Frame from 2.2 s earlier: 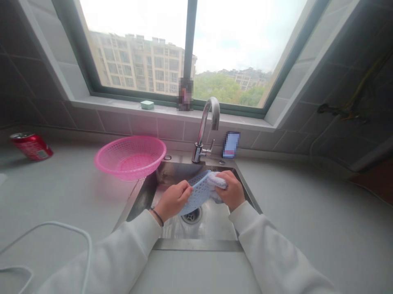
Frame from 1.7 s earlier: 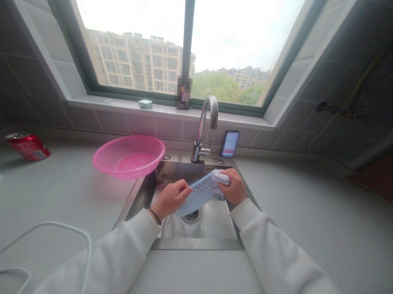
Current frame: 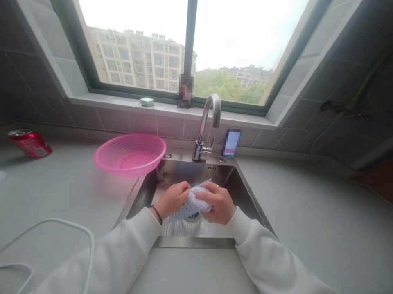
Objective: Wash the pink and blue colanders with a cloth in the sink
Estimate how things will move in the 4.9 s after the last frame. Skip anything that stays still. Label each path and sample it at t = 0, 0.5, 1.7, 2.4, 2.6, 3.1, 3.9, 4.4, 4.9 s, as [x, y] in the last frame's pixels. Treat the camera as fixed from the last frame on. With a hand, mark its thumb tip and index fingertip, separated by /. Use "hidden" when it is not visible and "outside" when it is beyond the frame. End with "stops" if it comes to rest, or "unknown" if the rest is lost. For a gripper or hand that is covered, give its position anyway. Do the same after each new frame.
blue plastic colander: [187, 206] [189, 199] [190, 196] [191, 205] [185, 208] [188, 201] [195, 191] [196, 193] [193, 201]
white cloth: [200, 198] [199, 201] [199, 200] [211, 187] [198, 204] [200, 200] [213, 184] [215, 183] [217, 182]
left hand: [190, 191]/[189, 196] [192, 186]/[186, 194] [191, 186]/[185, 194] [195, 192]/[196, 193] [190, 192]/[190, 192] [192, 188]/[194, 191] [193, 185]/[189, 191] [194, 188]/[190, 193] [196, 192]/[198, 190]
right hand: [201, 204]/[195, 197] [201, 204]/[196, 199] [201, 205]/[196, 199] [211, 191]/[207, 184] [200, 208]/[194, 201] [201, 205]/[196, 199] [215, 187]/[210, 179] [218, 186]/[211, 178] [219, 185]/[213, 177]

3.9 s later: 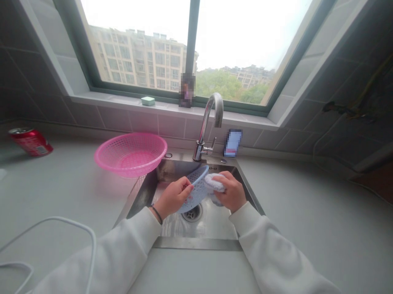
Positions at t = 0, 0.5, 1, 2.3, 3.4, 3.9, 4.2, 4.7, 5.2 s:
blue plastic colander: [196, 191] [197, 193] [194, 201] [190, 198] [193, 197] [197, 198] [192, 204] stops
white cloth: [214, 185] [216, 184] [218, 182] [203, 199] [215, 185] [216, 184] [206, 192] [207, 193] [210, 191]
left hand: [194, 185]/[190, 191] [195, 188]/[191, 193] [197, 192]/[199, 190] [190, 189]/[193, 191] [189, 185]/[191, 187] [199, 193]/[198, 189] [200, 195]/[199, 182] [201, 198]/[204, 190] [200, 199]/[204, 191]
right hand: [217, 188]/[211, 179] [219, 187]/[212, 178] [220, 185]/[215, 177] [207, 204]/[198, 195] [217, 189]/[211, 181] [218, 187]/[212, 179] [209, 198]/[202, 190] [209, 196]/[201, 188] [211, 194]/[204, 187]

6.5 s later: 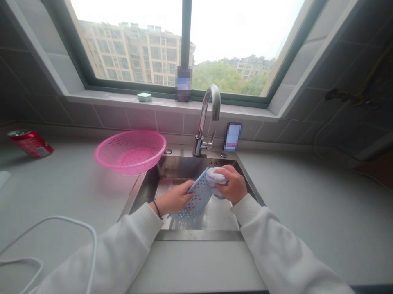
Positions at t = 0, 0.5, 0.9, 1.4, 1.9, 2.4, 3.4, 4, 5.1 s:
blue plastic colander: [196, 198] [194, 182] [193, 181] [199, 185] [193, 180] [193, 181] [198, 192] [199, 185] [194, 195]
white cloth: [216, 179] [205, 191] [204, 192] [220, 174] [204, 192] [210, 182] [220, 175] [217, 176] [212, 183]
left hand: [192, 196]/[200, 189] [190, 194]/[198, 190] [190, 194]/[199, 189] [185, 194]/[187, 191] [186, 194]/[189, 191] [187, 196]/[191, 192] [195, 192]/[196, 189] [194, 191]/[199, 189] [194, 185]/[190, 190]
right hand: [218, 181]/[213, 173] [208, 194]/[201, 187] [206, 195]/[199, 188] [222, 174]/[218, 168] [205, 196]/[198, 188] [211, 187]/[205, 179] [222, 175]/[218, 168] [217, 179]/[213, 172] [214, 185]/[208, 179]

